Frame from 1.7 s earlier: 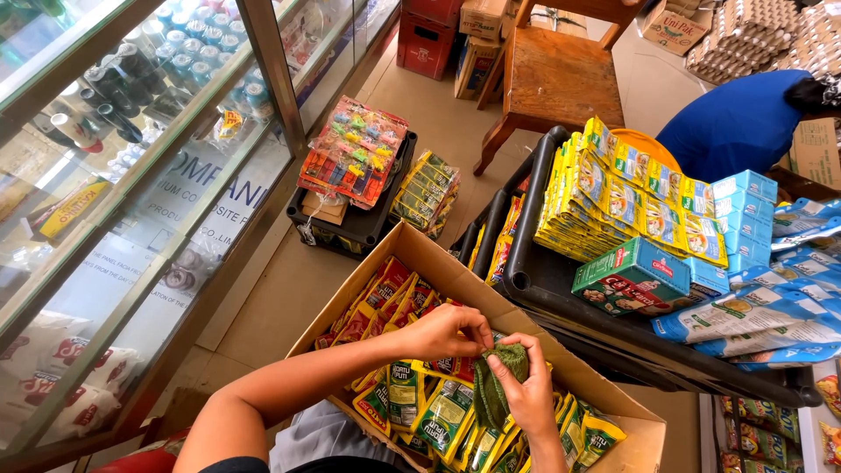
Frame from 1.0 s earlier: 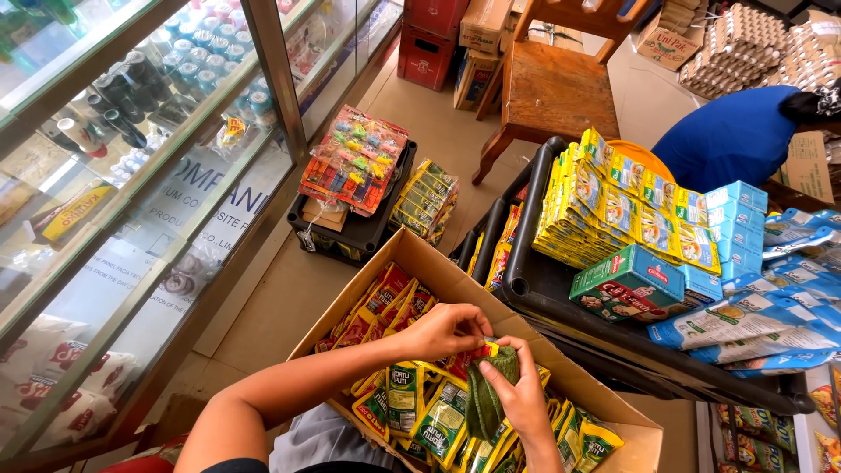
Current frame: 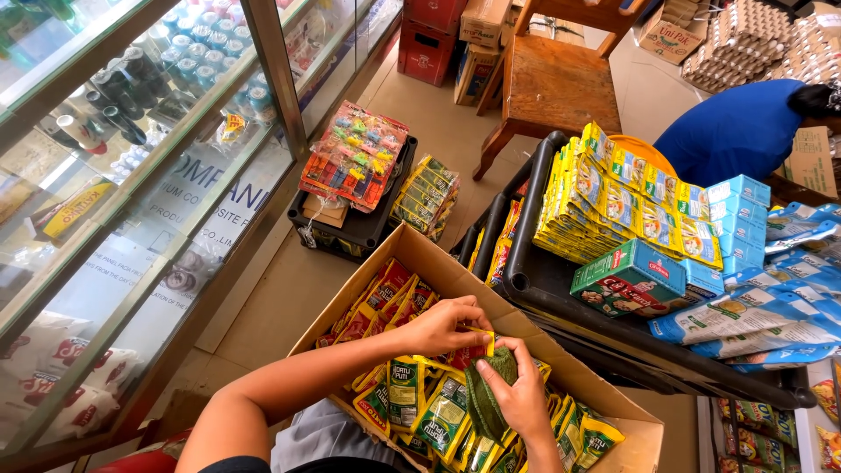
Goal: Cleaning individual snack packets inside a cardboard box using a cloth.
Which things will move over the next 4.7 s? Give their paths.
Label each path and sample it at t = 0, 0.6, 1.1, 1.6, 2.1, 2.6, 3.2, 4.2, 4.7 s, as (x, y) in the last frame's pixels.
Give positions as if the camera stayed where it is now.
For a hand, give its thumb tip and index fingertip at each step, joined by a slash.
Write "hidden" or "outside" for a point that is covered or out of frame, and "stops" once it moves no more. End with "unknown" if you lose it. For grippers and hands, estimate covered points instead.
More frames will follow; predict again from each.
green cloth: (489, 388) (489, 383) (489, 387) (488, 381) (490, 382) (490, 381) (490, 385) (488, 378) (469, 366)
red and yellow packet: (470, 351) (467, 346) (465, 344) (461, 353) (465, 342) (458, 358) (463, 355) (457, 356) (441, 347)
left hand: (486, 342)/(484, 337) (484, 328)/(480, 327) (483, 324)/(478, 324) (488, 344)/(485, 341) (487, 322)/(481, 322) (486, 349)/(486, 348) (477, 343)/(481, 342) (478, 348)/(485, 343) (459, 332)/(463, 327)
right hand: (481, 366)/(493, 350) (485, 361)/(497, 345) (483, 364)/(494, 350) (485, 359)/(499, 341) (491, 358)/(503, 346) (488, 360)/(500, 342) (482, 365)/(495, 344) (482, 357)/(495, 341) (461, 353)/(470, 330)

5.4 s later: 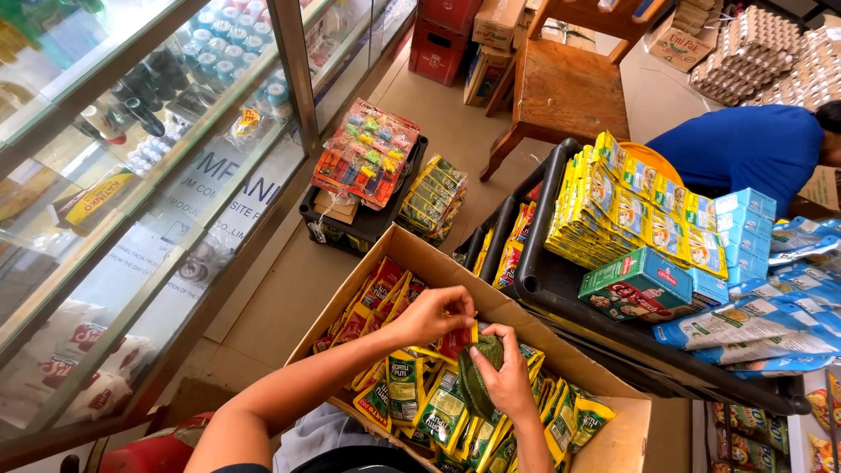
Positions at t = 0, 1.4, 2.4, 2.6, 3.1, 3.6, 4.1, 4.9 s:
red and yellow packet: (455, 343) (453, 359) (453, 360) (453, 360) (451, 359) (453, 360) (453, 360) (459, 354)
left hand: (470, 324)/(468, 318) (471, 346)/(474, 340) (469, 346)/(473, 340) (469, 348)/(471, 340) (469, 347)/(476, 341) (465, 348)/(472, 345) (468, 348)/(472, 345) (470, 338)/(470, 333)

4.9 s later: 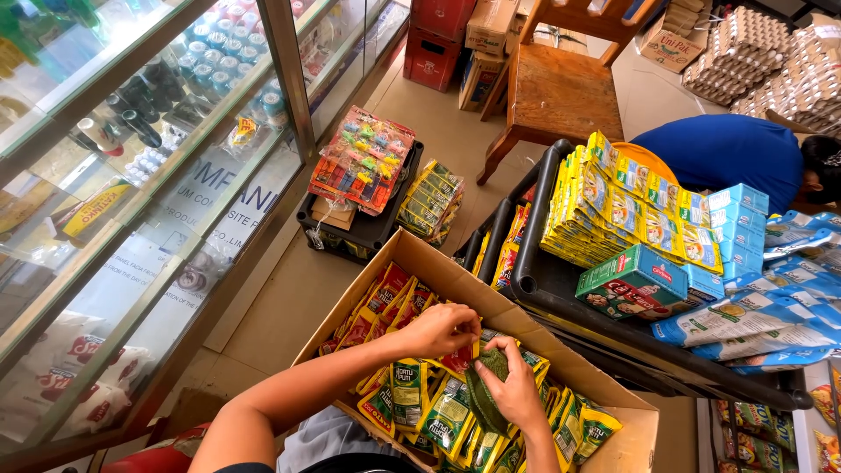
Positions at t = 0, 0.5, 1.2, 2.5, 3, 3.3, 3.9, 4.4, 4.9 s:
green cloth: (486, 384) (484, 384) (482, 384) (507, 363) (502, 352) (504, 353) (496, 354) (487, 351) (475, 359)
red and yellow packet: (459, 356) (459, 353) (461, 346) (482, 335) (490, 337) (493, 349) (486, 336) (479, 337) hidden
left hand: (469, 340)/(469, 335) (470, 334)/(471, 329) (471, 325)/(471, 323) (483, 326)/(508, 332) (486, 326)/(514, 321) (487, 353)/(515, 326) (470, 307)/(509, 322) (483, 311)/(507, 341) (474, 300)/(506, 346)
right hand: (478, 367)/(488, 352) (478, 364)/(489, 351) (476, 363)/(486, 349) (526, 353)/(538, 339) (513, 334)/(521, 323) (522, 332)/(528, 322) (505, 333)/(508, 325) (479, 337)/(482, 334) (477, 341)/(480, 335)

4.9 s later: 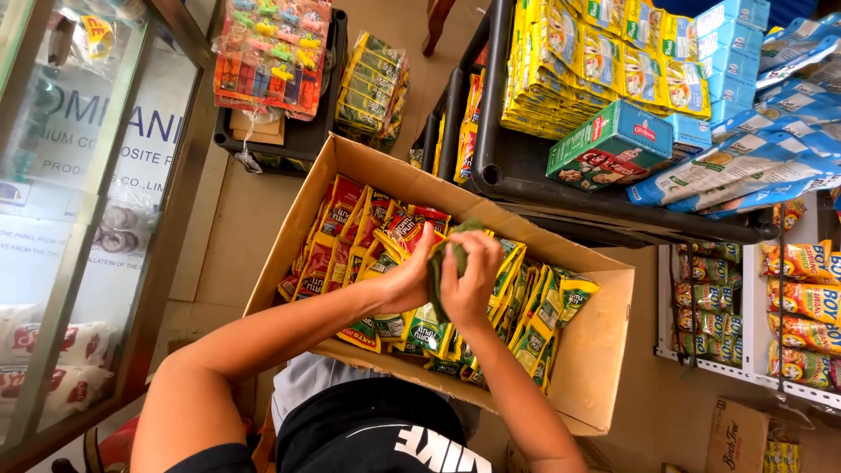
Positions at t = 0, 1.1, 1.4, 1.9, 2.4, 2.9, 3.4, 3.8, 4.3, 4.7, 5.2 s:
green cloth: (447, 267) (452, 253) (452, 263) (452, 269) (451, 270) (467, 263) (486, 276) (500, 260) (472, 263) stops
red and yellow packet: hidden (434, 225) (441, 255) (456, 239) (454, 237) (442, 230) (446, 237) (462, 250) (443, 257) stops
left hand: (429, 208)/(476, 246) (407, 177)/(455, 206) (444, 226)/(474, 255) (440, 219)/(480, 246) (453, 225)/(480, 235) (445, 226)/(462, 223) (468, 257)/(467, 269) (485, 292)/(488, 265) (448, 262)/(461, 264) (454, 267)/(458, 266) (458, 275)/(454, 266)
right hand: (445, 248)/(447, 241) (441, 263)/(446, 244) (450, 259)/(454, 239) (451, 258)/(456, 240) (453, 261)/(459, 243) (466, 249)/(480, 227) (494, 238)/(500, 232) (512, 238)/(527, 231) (459, 255)/(467, 242) (480, 239)/(485, 230) (475, 244)/(480, 238)

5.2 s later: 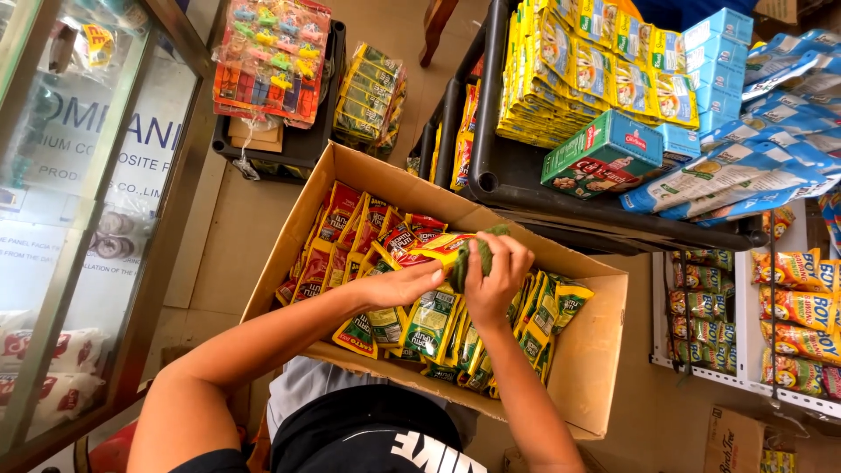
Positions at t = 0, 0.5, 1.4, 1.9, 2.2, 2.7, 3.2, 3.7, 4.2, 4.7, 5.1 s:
green cloth: (473, 259) (471, 261) (468, 263) (473, 272) (476, 267) (442, 269) (448, 271) (450, 271) (443, 269) (446, 268) (451, 265)
red and yellow packet: (440, 250) (442, 239) (436, 234) (445, 265) (436, 267) (429, 228) (445, 242) (444, 254) (443, 250) (447, 242) (444, 243)
left hand: (456, 270)/(452, 263) (453, 261)/(446, 277) (446, 242)/(421, 238) (434, 282)/(459, 240) (453, 249)/(464, 233) (418, 192)/(450, 210) (441, 221)/(465, 233) (459, 243)/(472, 244) (441, 247)/(471, 250) (442, 246)/(467, 238) (434, 237)/(462, 227)
right hand: (473, 241)/(477, 235) (483, 245)/(481, 220) (455, 250)/(464, 242) (460, 267)/(459, 262) (477, 244)/(486, 227) (454, 249)/(454, 232) (454, 258)/(460, 239) (455, 263)/(463, 237) (446, 270)/(451, 237) (449, 269)/(457, 235) (456, 270)/(465, 235)

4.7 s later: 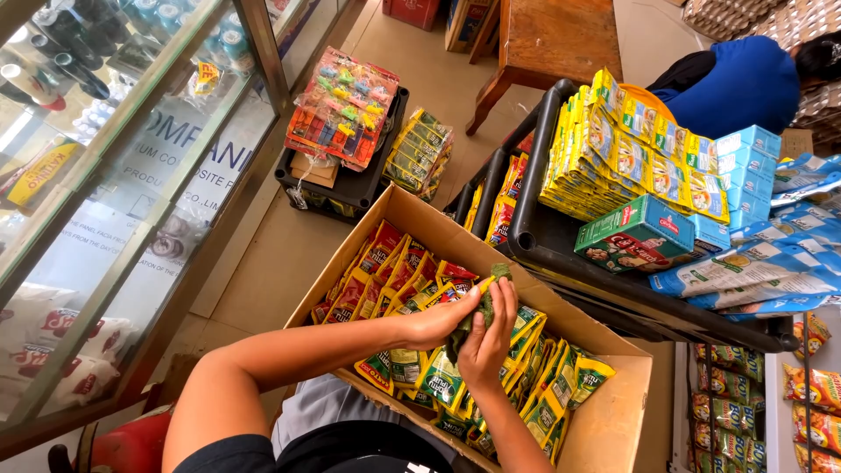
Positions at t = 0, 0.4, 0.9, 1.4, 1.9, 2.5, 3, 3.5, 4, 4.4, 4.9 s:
green cloth: (478, 311) (482, 311) (477, 318) (469, 324) (477, 329) (475, 318) (476, 319) (474, 321) (478, 318) (476, 332) (484, 324)
left hand: (476, 292)/(497, 291) (471, 282)/(495, 279) (472, 284)/(497, 277) (468, 276)/(492, 293) (479, 304)/(498, 292) (472, 283)/(498, 290) (474, 293)/(495, 312) (474, 291)/(500, 297) (471, 284)/(494, 285) (473, 284)/(495, 271) (463, 249)/(489, 272)
right hand: (481, 313)/(492, 283) (486, 316)/(498, 286) (489, 315)/(500, 284) (478, 315)/(492, 285) (490, 313)/(503, 300) (470, 318)/(485, 295) (473, 320)/(491, 294) (482, 317)/(500, 287) (485, 309)/(499, 286) (501, 312)/(506, 291) (510, 306)/(514, 287)

